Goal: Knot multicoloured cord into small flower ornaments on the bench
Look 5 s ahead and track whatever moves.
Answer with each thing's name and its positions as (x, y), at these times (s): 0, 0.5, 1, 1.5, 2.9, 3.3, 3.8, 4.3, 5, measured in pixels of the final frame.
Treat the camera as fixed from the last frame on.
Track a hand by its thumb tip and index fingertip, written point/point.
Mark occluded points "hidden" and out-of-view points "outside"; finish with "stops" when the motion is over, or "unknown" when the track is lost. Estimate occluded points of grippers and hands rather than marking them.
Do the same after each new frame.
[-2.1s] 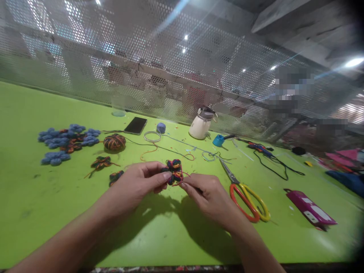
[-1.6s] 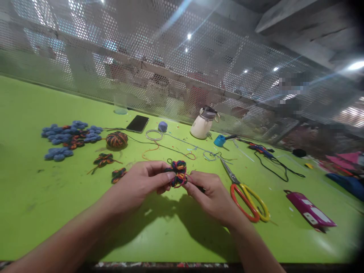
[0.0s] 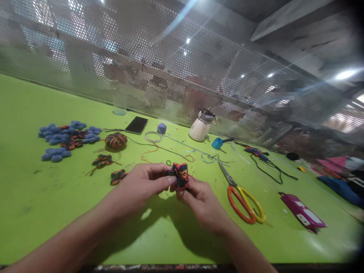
multicoloured yarn flower: (180, 175) (174, 171) (176, 168) (173, 164) (186, 180) (185, 178) (182, 175) (179, 180) (178, 170)
green-handled crochet hook: hidden (177, 192) (178, 187) (176, 184) (180, 193) hidden hidden hidden hidden
left hand: (180, 180)/(185, 177) (178, 175)/(179, 171) (179, 175)/(181, 170) (179, 171)/(178, 166) (187, 186)/(187, 188) (188, 184)/(184, 186) (182, 182)/(179, 183) (180, 185)/(179, 189) (180, 177)/(173, 179)
right hand: (176, 189)/(168, 193) (178, 183)/(173, 178) (187, 167)/(184, 172) (185, 181)/(179, 186) (183, 166)/(189, 173) (190, 175)/(191, 181) (197, 184)/(190, 191) (191, 181)/(192, 190) (191, 184)/(187, 186)

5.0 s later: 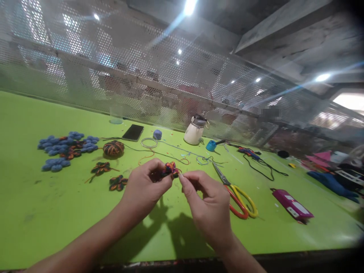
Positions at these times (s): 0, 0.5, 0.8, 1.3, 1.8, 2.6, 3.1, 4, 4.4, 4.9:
multicoloured yarn flower: (172, 170) (170, 170) (175, 173) (177, 180) (178, 183) (176, 188) (176, 189) (170, 177) (170, 177) (170, 180)
green-handled crochet hook: hidden hidden hidden hidden hidden hidden (186, 210) (177, 195) (183, 199) (180, 202)
left hand: (173, 176)/(167, 179) (177, 176)/(172, 175) (178, 181)/(179, 173) (177, 186)/(181, 176) (175, 183)/(181, 178) (176, 196)/(178, 183) (179, 197)/(181, 190) (175, 181)/(172, 177) (174, 183)/(173, 179) (174, 185)/(172, 181)
right hand: (183, 181)/(180, 184) (177, 182)/(174, 187) (186, 185)/(184, 198) (188, 194)/(191, 205) (190, 197)/(191, 206) (187, 199)/(188, 208) (187, 195)/(188, 201) (178, 190)/(174, 195) (180, 187)/(174, 181) (176, 187)/(178, 189)

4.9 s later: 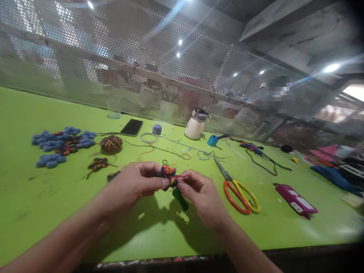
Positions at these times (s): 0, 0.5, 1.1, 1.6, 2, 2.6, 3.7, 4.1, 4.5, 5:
multicoloured yarn flower: (169, 177) (171, 174) (171, 176) (174, 180) (174, 180) (174, 179) (174, 178) (174, 177) (175, 181) (176, 184)
green-handled crochet hook: (180, 199) (182, 200) (182, 197) (183, 195) (182, 195) (198, 195) (203, 195) (203, 191) (202, 186) hidden
left hand: (174, 182)/(172, 177) (176, 183)/(174, 177) (175, 182)/(173, 177) (175, 185)/(175, 179) (173, 184)/(177, 180) (172, 182)/(176, 180) (172, 178)/(170, 178) (168, 180)/(172, 178) (163, 177)/(174, 184) (164, 180)/(176, 187)
right hand: (176, 184)/(178, 186) (178, 185)/(181, 186) (179, 184)/(176, 180) (185, 185)/(185, 187) (185, 188)/(185, 191) (188, 192)/(183, 192) (190, 188)/(187, 192) (190, 183)/(187, 189) (187, 180)/(186, 180) (198, 180)/(193, 180)

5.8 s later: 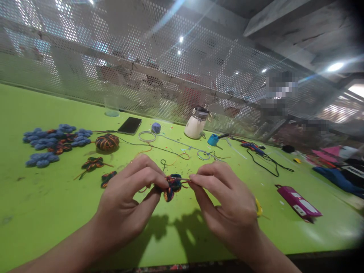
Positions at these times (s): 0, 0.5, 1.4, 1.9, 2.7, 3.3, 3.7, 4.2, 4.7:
right hand: (197, 185)/(189, 185) (192, 186)/(183, 182) (189, 187)/(178, 179) (191, 188)/(179, 179) (190, 188)/(177, 180) (190, 188)/(178, 181) (190, 188)/(180, 185) stops

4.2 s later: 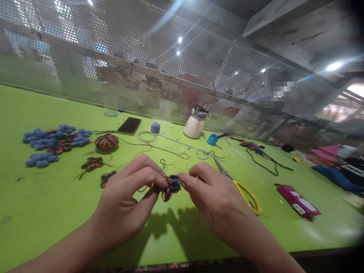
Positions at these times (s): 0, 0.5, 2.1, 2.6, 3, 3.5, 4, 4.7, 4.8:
green-handled crochet hook: hidden hidden (199, 190) (192, 191) (200, 186) (198, 181) (196, 189) (195, 190) (199, 185)
left hand: (158, 182)/(170, 191) (159, 183)/(171, 191) (161, 186)/(173, 195) (166, 193)/(174, 196) unknown
right hand: (190, 187)/(179, 185) (191, 186)/(180, 184) (183, 185)/(177, 194) (182, 188)/(175, 192) (182, 185)/(179, 192) (177, 181)/(181, 184) (180, 186)/(172, 186) (181, 186)/(176, 189) (182, 183)/(175, 180)

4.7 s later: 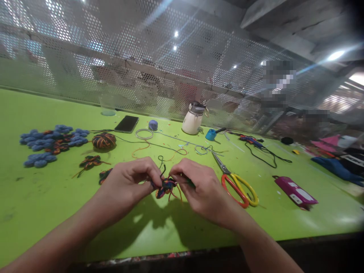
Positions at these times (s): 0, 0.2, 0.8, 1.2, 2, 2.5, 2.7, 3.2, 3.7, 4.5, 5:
multicoloured yarn flower: (166, 187) (166, 188) (167, 189) (168, 190) (167, 189) (166, 189) (166, 189) (166, 190) (166, 192) (163, 173) (162, 176)
green-handled crochet hook: (190, 183) (194, 178) (193, 170) (187, 175) (189, 171) (188, 171) (188, 171) (184, 172) (188, 170) (190, 171) (186, 175)
left hand: (159, 180)/(159, 190) (159, 181)/(160, 190) (159, 181)/(161, 191) (160, 181)/(161, 190) (159, 183)/(160, 191) (160, 183)/(160, 191) (161, 183)/(160, 191) (160, 185)/(159, 193) (160, 187)/(160, 196) (162, 182)/(162, 172) (162, 167)/(166, 171)
right hand: (177, 180)/(171, 183) (177, 176)/(170, 174) (174, 169)/(174, 174) (168, 177)/(172, 181) (171, 172)/(175, 175) (168, 170)/(174, 175) (169, 168)/(173, 173) (168, 175)/(173, 176) (174, 167)/(177, 168) (170, 173)/(171, 175) (168, 171)/(175, 177)

